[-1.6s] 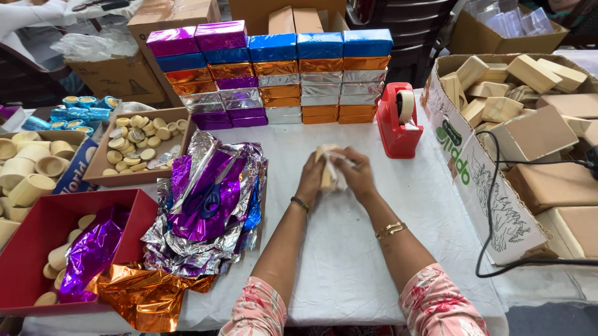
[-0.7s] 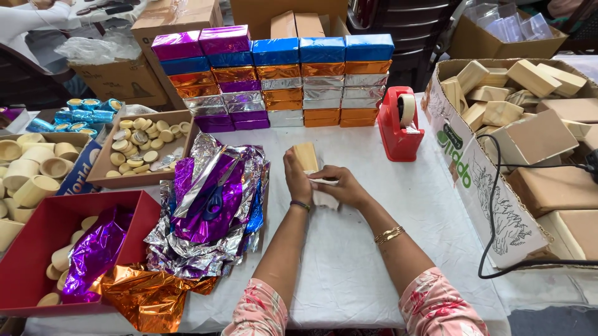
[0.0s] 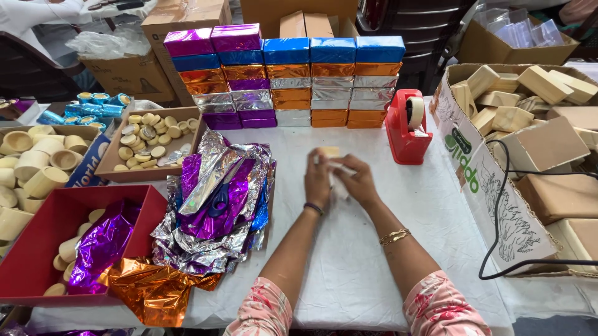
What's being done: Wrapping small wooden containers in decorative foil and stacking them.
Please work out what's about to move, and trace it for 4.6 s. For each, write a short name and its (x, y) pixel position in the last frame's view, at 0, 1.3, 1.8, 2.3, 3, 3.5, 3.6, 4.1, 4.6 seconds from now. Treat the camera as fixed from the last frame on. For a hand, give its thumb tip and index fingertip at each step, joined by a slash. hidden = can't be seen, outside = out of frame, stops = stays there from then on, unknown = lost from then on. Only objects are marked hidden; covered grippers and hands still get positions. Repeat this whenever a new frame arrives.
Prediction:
white wiping cloth: (337, 179) (341, 187) (345, 182) (346, 171) (339, 184) (341, 192) (340, 190) (345, 187) (345, 170)
left hand: (322, 154)/(320, 149) (312, 151)/(325, 149) (319, 155)/(330, 151) (324, 155)/(335, 154) (312, 152)/(325, 150) (311, 151)/(323, 149) (311, 151)/(323, 150) (317, 150)/(325, 151) (324, 153)/(328, 153)
right hand: (329, 177)/(324, 165) (330, 183)/(324, 174) (335, 178)/(328, 169) (340, 170)/(334, 163) (341, 171)/(336, 163) (340, 183)/(333, 174) (334, 188)/(328, 179) (337, 181)/(330, 173) (345, 160)/(343, 149)

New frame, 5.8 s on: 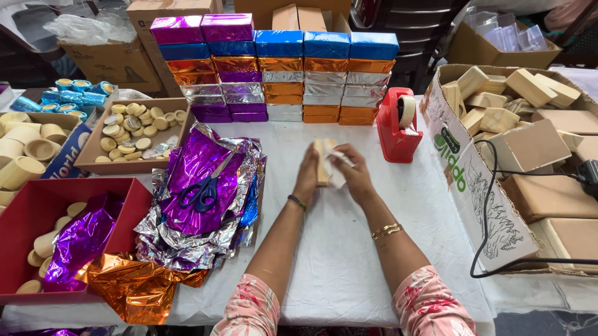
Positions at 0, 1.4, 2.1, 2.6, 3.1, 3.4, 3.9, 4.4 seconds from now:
small wooden box with swivel lid: (323, 161) (330, 163) (318, 154) (330, 167) (328, 163) (330, 157) (326, 160) (285, 148)
white wiping cloth: (335, 169) (345, 159) (328, 179) (346, 155) (347, 150) (345, 158) (348, 143) (336, 161)
left hand: (315, 149)/(317, 140) (322, 150)/(332, 148) (304, 147)/(316, 145) (337, 166)/(333, 155) (336, 163)/(326, 147) (327, 154)/(327, 138) (317, 150)/(331, 147) (269, 142)/(276, 131)
right hand: (328, 163)/(328, 157) (341, 156)/(341, 155) (330, 171)/(329, 166) (345, 147)/(346, 145) (349, 144)/(343, 146) (342, 150)/(337, 148) (352, 145)/(349, 135) (339, 150)/(331, 149)

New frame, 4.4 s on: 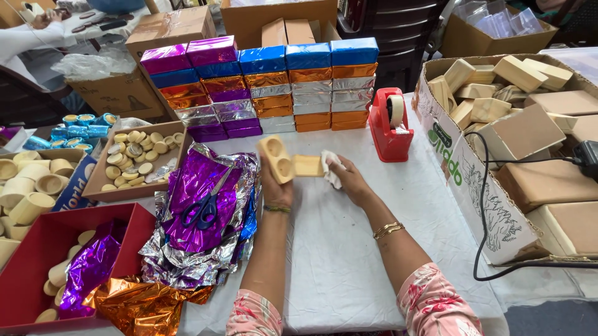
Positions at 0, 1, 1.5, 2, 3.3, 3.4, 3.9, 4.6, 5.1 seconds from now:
small wooden box with swivel lid: (278, 160) (280, 163) (289, 168) (293, 165) (294, 167) (286, 166) (287, 168) (289, 166) (276, 166)
white wiping cloth: (331, 168) (319, 194) (323, 186) (324, 192) (325, 191) (323, 201) (318, 205) (321, 215) (313, 218)
left hand: (262, 155)/(269, 144) (257, 160)/(278, 151) (284, 159)/(282, 154) (288, 156)/(291, 152) (280, 153)/(295, 151) (270, 154)/(284, 150) (271, 157)/(280, 152) (274, 154)/(286, 152) (260, 157)/(271, 154)
right hand: (332, 157)/(324, 156) (309, 196)/(303, 188) (315, 182)/(312, 173) (317, 183)/(313, 174) (316, 184)/(313, 174) (314, 192)/(311, 184) (310, 195)/(307, 188) (312, 211)/(308, 204) (304, 216)/(300, 209)

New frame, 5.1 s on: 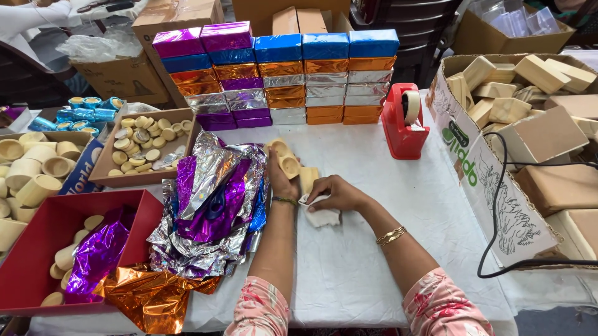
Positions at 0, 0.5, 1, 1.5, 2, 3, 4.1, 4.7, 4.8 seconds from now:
small wooden box with swivel lid: (285, 159) (294, 158) (299, 157) (305, 149) (303, 153) (327, 157) (316, 170) stops
white wiping cloth: (321, 214) (324, 201) (332, 184) (326, 161) (314, 172) (338, 176) (332, 162) stops
left hand: (269, 149)/(280, 146) (279, 147)/(291, 143) (285, 145)/(297, 143) (306, 147)/(298, 132) (292, 147)/(304, 141) (335, 160)/(323, 137) (313, 150)/(324, 150) (320, 152)/(334, 163) (323, 152)/(334, 161)
right hand: (312, 211)/(308, 203) (315, 202)/(312, 196) (322, 183)/(321, 178) (323, 163)/(324, 156) (318, 171)/(314, 164) (336, 176)/(334, 171) (339, 153)/(338, 149) (332, 166)/(328, 159) (331, 165)/(329, 160)

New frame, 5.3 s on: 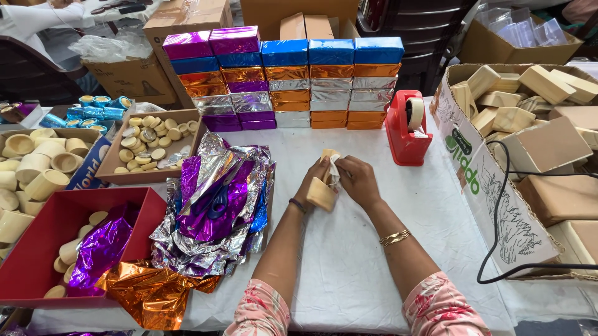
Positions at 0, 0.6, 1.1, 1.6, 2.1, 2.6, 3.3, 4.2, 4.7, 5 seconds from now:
small wooden box with swivel lid: (324, 177) (299, 164) (321, 160) (340, 169) (309, 157) (313, 163) (325, 177) (312, 160) (337, 160) (338, 169)
white wiping cloth: (335, 169) (320, 183) (351, 159) (350, 154) (322, 168) (323, 167) (326, 161) (322, 167) (355, 155) hidden
left hand: (326, 156)/(337, 160) (287, 152)/(295, 148) (314, 151)/(327, 153) (350, 166)/(342, 162) (304, 148)/(288, 140) (300, 147)/(301, 140) (320, 150)/(328, 146) (295, 148)/(298, 143) (340, 164)/(335, 158) (346, 180)/(338, 171)
right hand: (342, 169)/(338, 163) (323, 178)/(325, 170) (354, 152)/(351, 148) (358, 160)/(353, 143) (326, 166)/(325, 153) (331, 161)/(325, 146) (327, 173)/(317, 160) (315, 178)/(321, 147) (355, 158)/(350, 141) (351, 159)/(346, 144)

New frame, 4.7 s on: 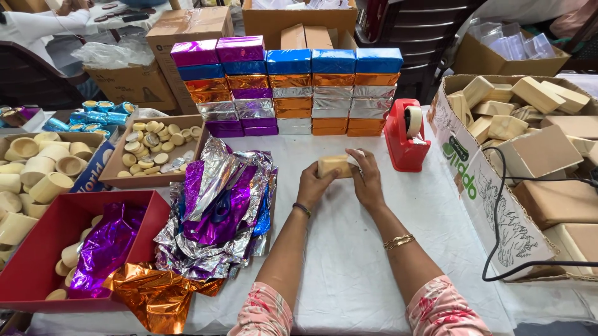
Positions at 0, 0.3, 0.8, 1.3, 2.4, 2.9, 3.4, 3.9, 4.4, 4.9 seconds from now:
small wooden box with swivel lid: (335, 167) (337, 176) (335, 180) (339, 178) (334, 179) (332, 178) (341, 178) (339, 173) (331, 176) (342, 172)
white wiping cloth: (353, 162) hidden hidden hidden (360, 164) (355, 164) (358, 169) (350, 164) (342, 173) (360, 156)
left hand: (339, 171)/(333, 166) (345, 187)/(337, 178) (345, 193)/(326, 169) (347, 194)/(328, 169) (338, 192)/(326, 168) (333, 188)/(324, 170) (343, 195)/(332, 177) (342, 192)/(330, 159) (338, 184)/(327, 167) (346, 189)/(334, 163)
right hand: (353, 165)/(349, 148) (349, 167)/(345, 152) (343, 168)/(343, 154) (351, 167)/(352, 152) (332, 176)/(331, 162) (329, 178)/(326, 165) (352, 163)/(353, 155) (353, 161)/(353, 152) (338, 172)/(344, 155) (360, 159)/(360, 150)

